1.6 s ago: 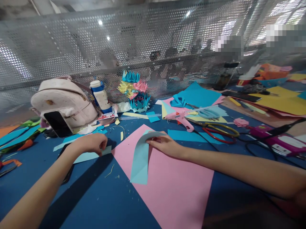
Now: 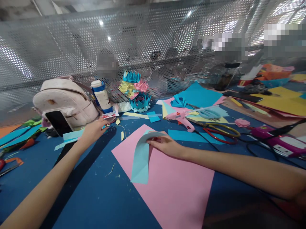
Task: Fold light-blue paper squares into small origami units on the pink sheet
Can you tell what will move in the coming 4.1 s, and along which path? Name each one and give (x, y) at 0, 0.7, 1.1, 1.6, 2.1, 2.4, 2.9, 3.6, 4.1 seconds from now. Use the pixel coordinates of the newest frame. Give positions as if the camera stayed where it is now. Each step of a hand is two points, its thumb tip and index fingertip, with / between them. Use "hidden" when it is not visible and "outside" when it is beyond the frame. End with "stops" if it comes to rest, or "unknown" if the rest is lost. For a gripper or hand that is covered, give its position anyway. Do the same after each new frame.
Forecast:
thin yellow paper scrap: (122, 135) (122, 135) (122, 135) (122, 135) (122, 135) (122, 135) (123, 137) (130, 129) hidden
left hand: (107, 127)/(110, 125) (113, 127)/(114, 128) (115, 125)/(117, 125) (115, 124)/(117, 125) (117, 124)/(118, 126) (120, 129)/(122, 131) (123, 133)/(122, 134) (130, 125)/(131, 127) unknown

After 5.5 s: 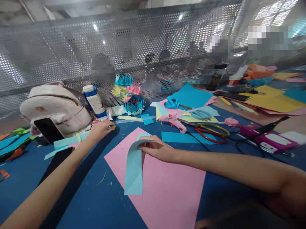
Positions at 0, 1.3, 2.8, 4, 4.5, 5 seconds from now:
wide light-blue paper strip: (134, 159) (133, 157) (134, 151) (137, 158) (125, 143) (113, 134)
wide light-blue paper strip: hidden hidden hidden hidden (136, 149) (127, 132)
small yellow paper scrap: (111, 127) (121, 125) (125, 118) hidden hidden hidden
left hand: (113, 128)/(114, 127) (116, 127)/(116, 125) (124, 118)/(126, 118) (133, 130)/(133, 132) (118, 119)/(121, 118) (106, 112)/(106, 120)
right hand: (140, 147)/(135, 149) (139, 146)/(135, 148) (139, 145)/(140, 148) (136, 143)/(145, 147) (140, 133)/(147, 139) (140, 130)/(138, 128)

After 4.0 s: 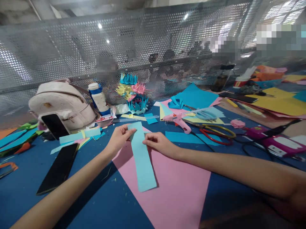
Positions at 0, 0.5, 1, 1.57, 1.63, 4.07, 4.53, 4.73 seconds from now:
wide light-blue paper strip: (142, 156) (130, 141) (119, 132) (133, 151) (135, 152) (122, 144) (124, 144) (126, 144)
wide light-blue paper strip: hidden (143, 146) (133, 130) (109, 151) stops
scissors with red and yellow handles: (208, 130) (208, 130) (208, 130) (208, 130) (208, 130) (139, 137) (141, 142) (142, 141)
left hand: (138, 128)/(138, 131) (123, 117)/(126, 117) (113, 110)/(112, 117) (127, 119)/(125, 123) (128, 120)/(126, 124) (110, 118)/(107, 134) (117, 122)/(113, 137) (118, 122)/(114, 138)
right hand: (142, 141)/(150, 146) (145, 131)/(152, 138) (145, 128)/(142, 127) (135, 151)/(141, 158) (136, 152)/(145, 159) (139, 145)/(144, 149) (140, 147)/(147, 154) (140, 149)/(145, 154)

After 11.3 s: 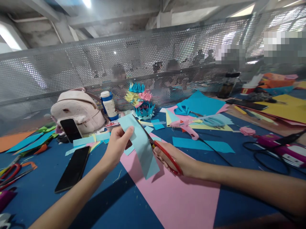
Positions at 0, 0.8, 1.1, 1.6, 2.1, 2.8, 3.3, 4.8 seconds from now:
wide light-blue paper strip: (141, 144) (141, 145) (135, 139) (138, 143) (138, 144) (138, 142) (139, 142) (128, 129)
left hand: (134, 126)/(128, 137) (134, 125)/(127, 136) (128, 122)/(124, 131) (132, 124)/(126, 133) (133, 125)/(127, 133) (133, 125)/(128, 133) (133, 124)/(126, 135) (125, 119)/(120, 132)
right hand: (151, 149)/(158, 158) (153, 143)/(157, 155) (153, 148)/(158, 157) (150, 152)/(154, 159) (149, 149)/(156, 162) (149, 149)/(156, 159) (153, 142)/(158, 156) (151, 152)/(159, 159)

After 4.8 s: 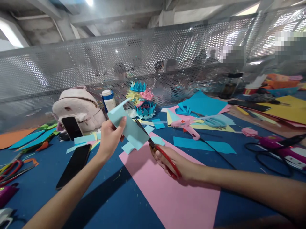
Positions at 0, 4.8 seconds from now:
wide light-blue paper strip: (129, 127) (115, 117)
left hand: (127, 117)/(122, 130) (120, 115)/(116, 126)

